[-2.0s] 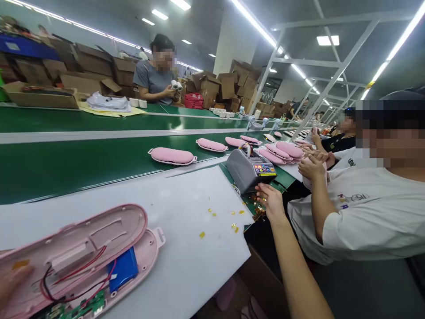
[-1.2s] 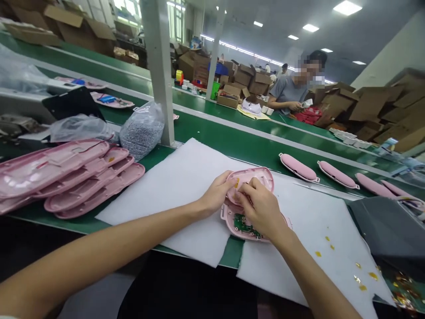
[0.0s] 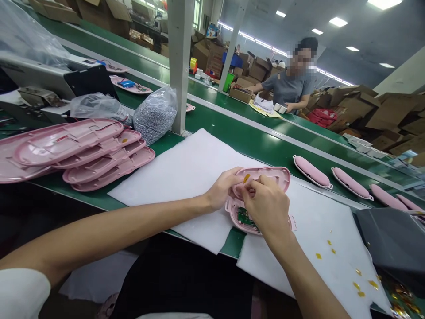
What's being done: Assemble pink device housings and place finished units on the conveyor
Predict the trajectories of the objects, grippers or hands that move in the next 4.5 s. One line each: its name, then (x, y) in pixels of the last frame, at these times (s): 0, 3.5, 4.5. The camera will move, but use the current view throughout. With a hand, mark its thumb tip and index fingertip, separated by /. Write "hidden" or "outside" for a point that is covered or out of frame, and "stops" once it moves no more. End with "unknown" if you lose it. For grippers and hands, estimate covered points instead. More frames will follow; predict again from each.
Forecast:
pink housing lid with wires: hidden (354, 272) (282, 188)
left hand: (248, 177)/(248, 180) (233, 219)/(243, 221) (255, 189)/(258, 192)
right hand: (243, 185)/(249, 194) (351, 256)/(342, 239) (285, 190)/(301, 181)

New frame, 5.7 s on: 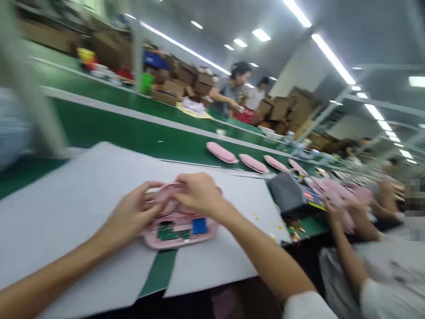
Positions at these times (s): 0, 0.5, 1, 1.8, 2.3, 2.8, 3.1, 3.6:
pink housing lid with wires: (178, 200) (186, 200) (193, 200) (182, 206) (182, 201) (181, 195) (181, 191) (172, 197)
small piece of yellow tape: hidden hidden (278, 201) (174, 202) (170, 199) (165, 196) (163, 193) (155, 204)
right hand: (173, 193)/(178, 190) (321, 208)/(311, 214) (277, 207)/(276, 211) (180, 195)/(192, 188) (310, 204)/(302, 209) (291, 209)/(288, 210) (171, 215)/(168, 222) (155, 221)/(159, 227)

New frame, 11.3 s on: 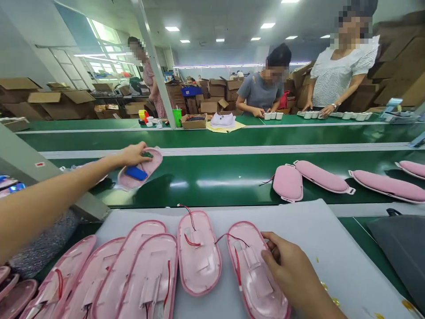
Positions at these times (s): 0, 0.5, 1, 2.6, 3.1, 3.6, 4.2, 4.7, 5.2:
pink housing lid with wires: (256, 270) (284, 273) outside hidden outside outside outside hidden outside
pink housing base with circuit board and battery: (139, 169) outside outside stops
left hand: (154, 153)/(150, 152) outside/(171, 302) outside outside unknown
right hand: (266, 252)/(256, 238) (287, 239)/(276, 220) outside outside unknown

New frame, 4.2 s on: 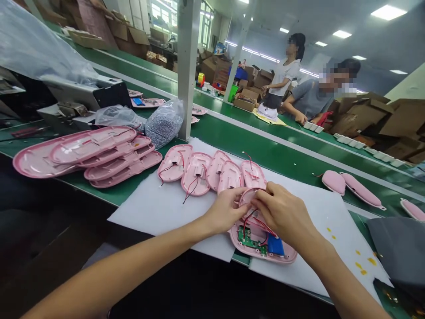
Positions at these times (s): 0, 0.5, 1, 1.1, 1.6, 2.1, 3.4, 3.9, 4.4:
pink housing lid with wires: (259, 209) (269, 206) (288, 199) (291, 198) (266, 192) (268, 195) (260, 214) (266, 149) (288, 153)
pink housing base with circuit board and battery: (262, 243) (262, 243) (262, 243) (262, 243) (262, 243) (262, 243) (251, 227) (264, 154) (286, 158)
pink housing lid with wires: (253, 175) (253, 175) (253, 175) (253, 175) (253, 175) (253, 175) (253, 175) (253, 175) (277, 184)
pink housing base with circuit board and battery: hidden hidden hidden hidden hidden hidden (197, 109) (197, 109) (207, 110)
right hand: (257, 200)/(259, 204) (320, 213)/(316, 206) outside outside (259, 215)/(256, 220) (256, 210)/(255, 219) (260, 257)/(263, 210) (262, 153)/(275, 149) (277, 176)/(272, 175)

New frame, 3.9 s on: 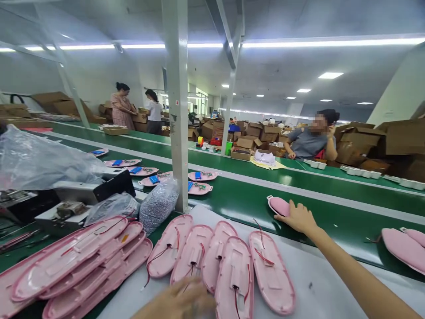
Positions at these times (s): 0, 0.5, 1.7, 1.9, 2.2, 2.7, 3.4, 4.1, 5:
pink housing lid with wires: (280, 206) (309, 212) stops
pink housing base with circuit board and battery: (280, 212) (310, 219) stops
pink housing lid with wires: (271, 270) (315, 277) outside outside outside outside outside outside hidden
pink housing base with circuit board and battery: (197, 188) (209, 179) outside outside outside outside outside stops
right hand: (278, 212)/(291, 204) (308, 256)/(300, 253) outside/(384, 313) (356, 307)/(334, 286) outside outside (331, 286)/(312, 274) (327, 295)/(310, 278) unknown

